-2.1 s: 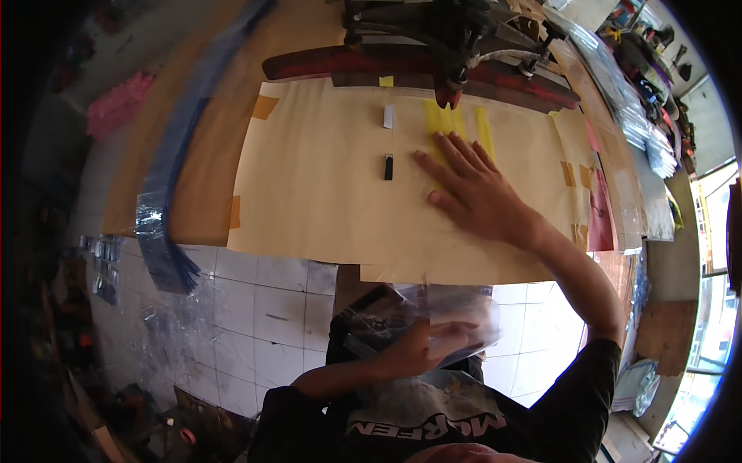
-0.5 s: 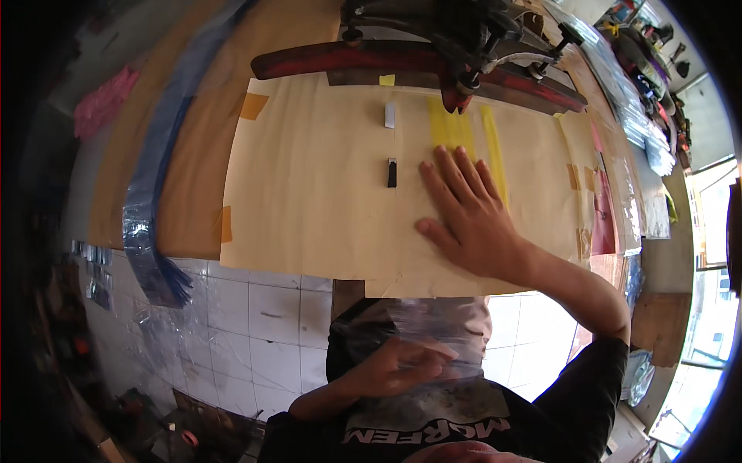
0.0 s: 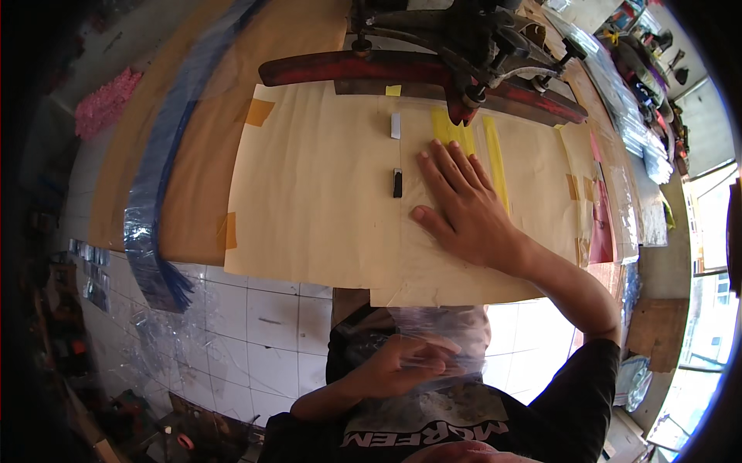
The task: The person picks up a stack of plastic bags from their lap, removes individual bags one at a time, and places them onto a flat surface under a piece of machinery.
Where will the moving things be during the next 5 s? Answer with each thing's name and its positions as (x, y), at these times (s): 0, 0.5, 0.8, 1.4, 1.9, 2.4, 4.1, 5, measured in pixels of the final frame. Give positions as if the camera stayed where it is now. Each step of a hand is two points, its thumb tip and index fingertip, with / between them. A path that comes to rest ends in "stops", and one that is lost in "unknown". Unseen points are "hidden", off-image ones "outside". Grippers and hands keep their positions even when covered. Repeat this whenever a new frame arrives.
left hand: (436, 367)/(450, 346) (435, 364)/(449, 338) (435, 363)/(452, 337) (436, 362)/(450, 335) (437, 361)/(450, 337) (437, 358)/(448, 339) (430, 351)/(440, 332) (467, 336)/(471, 320)

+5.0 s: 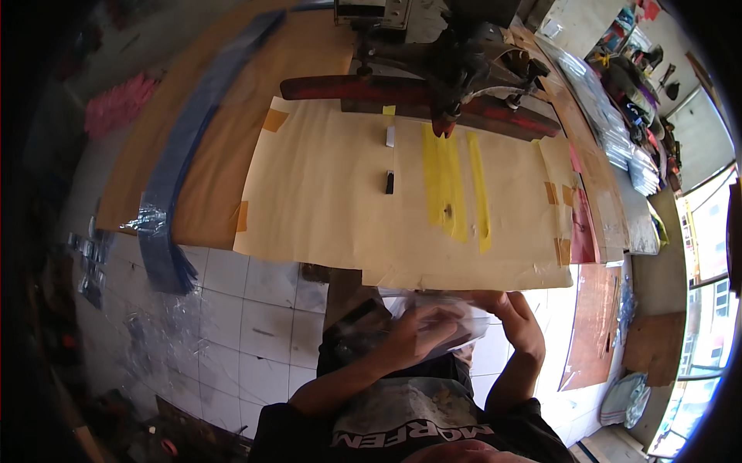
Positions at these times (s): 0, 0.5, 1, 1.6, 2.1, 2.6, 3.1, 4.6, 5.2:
stack of clear plastic bags: (412, 330) (407, 367) (401, 346) (421, 325) (407, 376) (410, 354) (414, 348) (411, 347) (411, 343)
clear plastic bag: hidden (449, 287) (452, 220) hidden hidden (433, 254) (425, 239) (429, 230) (429, 232)
left hand: (453, 326)/(458, 313) (413, 410)/(433, 407) (411, 381)/(422, 372) (431, 329)/(433, 317) (433, 403)/(445, 393) (435, 394)/(452, 387) (437, 391)/(452, 382) (428, 382)/(454, 369) (427, 372)/(435, 344)
right hand: (496, 291)/(470, 289) (497, 239)/(480, 241) (506, 154)/(487, 147) (443, 276)/(435, 273) (363, 343)/(338, 322) (484, 208)/(476, 208) (458, 215)/(466, 198) (466, 225)/(468, 208) (465, 222)/(472, 212)

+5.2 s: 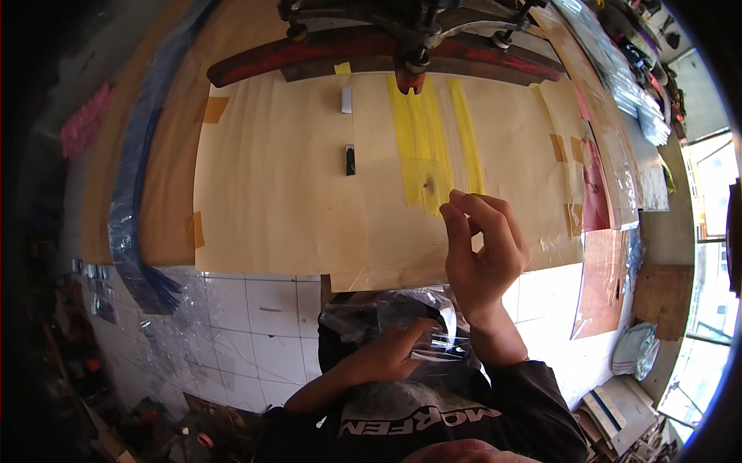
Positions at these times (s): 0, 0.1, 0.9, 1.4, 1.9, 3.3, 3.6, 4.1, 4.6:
stack of clear plastic bags: (406, 326) (406, 326) (406, 326) (404, 326) (402, 326) (401, 329) (415, 366) (396, 363) (401, 362)
clear plastic bag: hidden hidden hidden hidden hidden hidden hidden (458, 357) (402, 215)
left hand: (425, 357)/(433, 326) (426, 356)/(433, 325) (425, 355)/(437, 328) (424, 356)/(438, 327) (423, 356)/(438, 327) (424, 363)/(440, 338) (421, 399)/(449, 381) (431, 384)/(441, 353) (429, 396)/(448, 374)
right hand: (449, 204)/(457, 194) (451, 203)/(457, 194) (450, 206)/(440, 182) (446, 208)/(436, 184) (443, 202)/(440, 180) (439, 192)/(444, 190) (381, 322)/(373, 312) (555, 313)/(548, 301) (432, 134)/(426, 143)

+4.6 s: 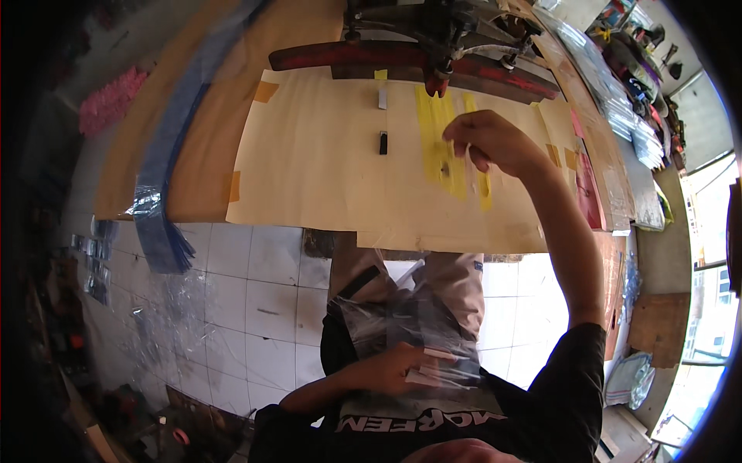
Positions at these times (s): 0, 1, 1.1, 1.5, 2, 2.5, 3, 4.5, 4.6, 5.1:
stack of clear plastic bags: (408, 341) (403, 310) (402, 311) (404, 309) (404, 309) (405, 307) (400, 303) (407, 303) (410, 302) (416, 326)
clear plastic bag: (423, 197) (427, 167) (426, 169) (427, 166) (427, 167) (426, 167) (425, 153) (427, 159) (428, 162) hidden
left hand: (433, 379)/(453, 354) (427, 333)/(430, 292) (427, 334)/(428, 293) (425, 330)/(428, 289) (428, 331)/(429, 291) (428, 327)/(429, 287) (429, 324)/(429, 288) (425, 317)/(425, 289) (431, 319)/(432, 288) (450, 371)/(461, 349)
right hand: (453, 132)/(447, 141) (410, 148)/(425, 110) (410, 147)/(423, 109) (408, 143)/(424, 106) (408, 142)/(423, 105) (407, 142)/(422, 105) (434, 259)/(428, 216) (428, 193)/(432, 149) (424, 192)/(424, 149) (428, 222)/(429, 170)

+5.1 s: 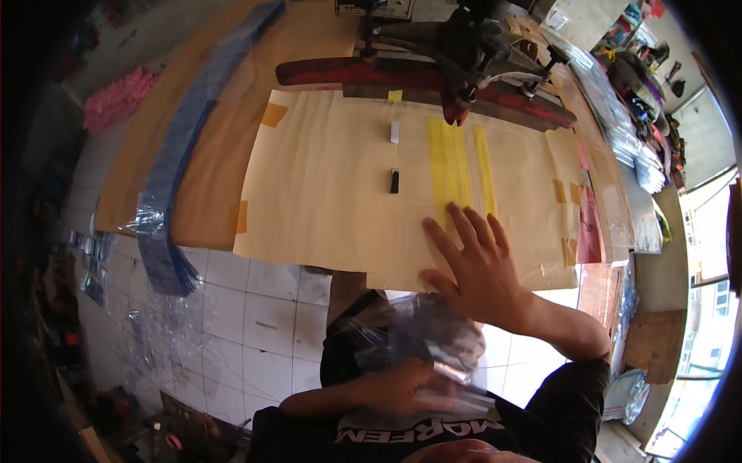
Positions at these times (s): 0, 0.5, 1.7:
stack of clear plastic bags: (420, 359) (417, 367) (411, 337)
clear plastic bag: hidden (431, 227) (438, 205)
left hand: (451, 402)/(462, 380) (438, 414)/(450, 395) (432, 353)/(438, 318)
right hand: (435, 260)/(438, 209) (456, 178)/(456, 156) (417, 194)/(431, 147)

